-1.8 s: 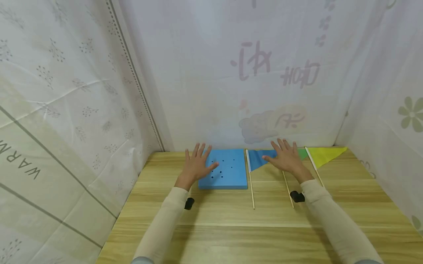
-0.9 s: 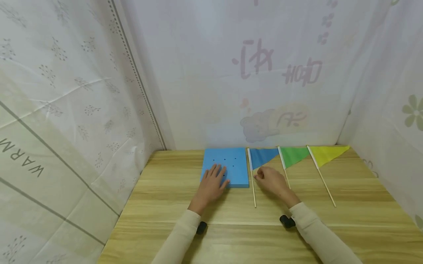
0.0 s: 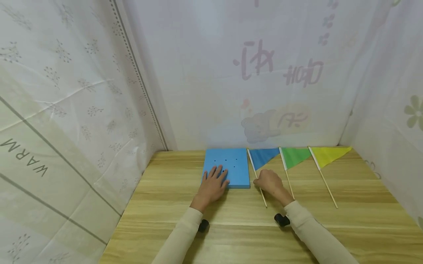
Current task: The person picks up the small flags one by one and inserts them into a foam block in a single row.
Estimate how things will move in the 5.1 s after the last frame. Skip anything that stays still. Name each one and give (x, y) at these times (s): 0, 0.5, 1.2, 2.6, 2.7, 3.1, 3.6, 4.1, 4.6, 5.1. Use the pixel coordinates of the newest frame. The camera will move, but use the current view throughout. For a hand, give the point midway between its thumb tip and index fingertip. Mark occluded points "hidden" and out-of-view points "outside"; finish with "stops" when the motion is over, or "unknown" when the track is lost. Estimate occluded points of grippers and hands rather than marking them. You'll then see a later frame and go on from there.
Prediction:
blue pennant flag on a stick: (258, 161) (259, 161) (257, 149) (230, 125) (229, 124) (224, 122) (219, 122) (217, 127) (213, 131) (213, 131)
right hand: (256, 184) (254, 185) (253, 175) (224, 146) (222, 145) (217, 141) (209, 141) (206, 144) (205, 147) (210, 146)

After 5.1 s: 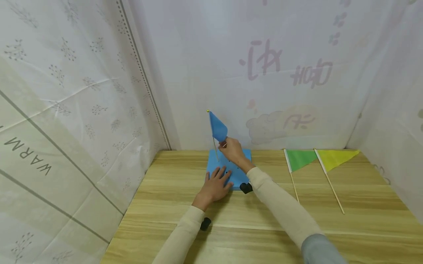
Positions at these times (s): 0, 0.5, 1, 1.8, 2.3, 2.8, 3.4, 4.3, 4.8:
green pennant flag on a stick: (294, 162) (294, 162) (294, 162) (294, 162) (295, 163) (296, 163) (296, 163) (289, 150) (286, 142)
right hand: (214, 146) (237, 145) (272, 150) (290, 180) (292, 183) (291, 185) (291, 183) (285, 172) (281, 166)

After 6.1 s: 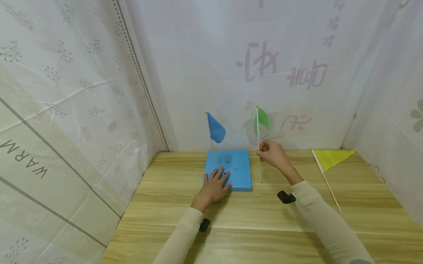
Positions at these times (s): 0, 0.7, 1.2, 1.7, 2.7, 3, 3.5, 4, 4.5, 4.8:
green pennant flag on a stick: (261, 125) (247, 121) (239, 119) (232, 119) (228, 123) stops
right hand: (255, 152) (239, 144) (231, 141) (224, 140) (220, 143) (220, 146) (221, 146) (232, 145) (262, 145) (280, 149)

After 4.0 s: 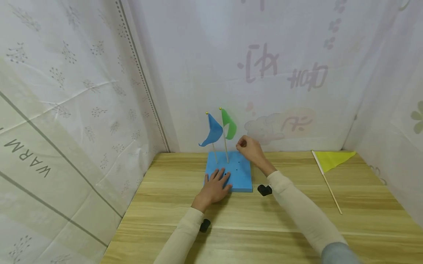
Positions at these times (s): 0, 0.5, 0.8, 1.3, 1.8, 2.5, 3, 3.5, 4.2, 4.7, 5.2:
yellow pennant flag on a stick: (327, 163) (327, 163) (327, 163) (327, 163) (327, 163) (327, 163) (328, 164) (325, 163) (309, 152) (302, 143) (295, 133)
right hand: (233, 146) (262, 146) (281, 150) (308, 161) (321, 172) (326, 183) (325, 184) (321, 181) (306, 173) (296, 165) (288, 158)

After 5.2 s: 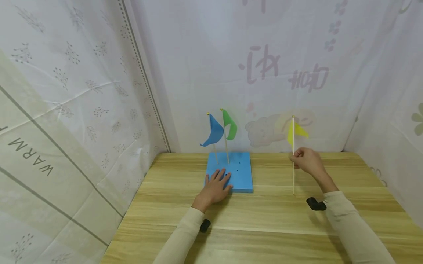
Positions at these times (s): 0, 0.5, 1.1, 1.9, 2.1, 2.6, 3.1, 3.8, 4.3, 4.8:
yellow pennant flag on a stick: (295, 133) (285, 126) (273, 120) (260, 118) (257, 118) (250, 117) (244, 118) (242, 123) stops
right hand: (288, 158) (278, 153) (264, 148) (251, 144) (248, 143) (241, 142) (236, 140) (234, 144) (234, 144) (238, 144)

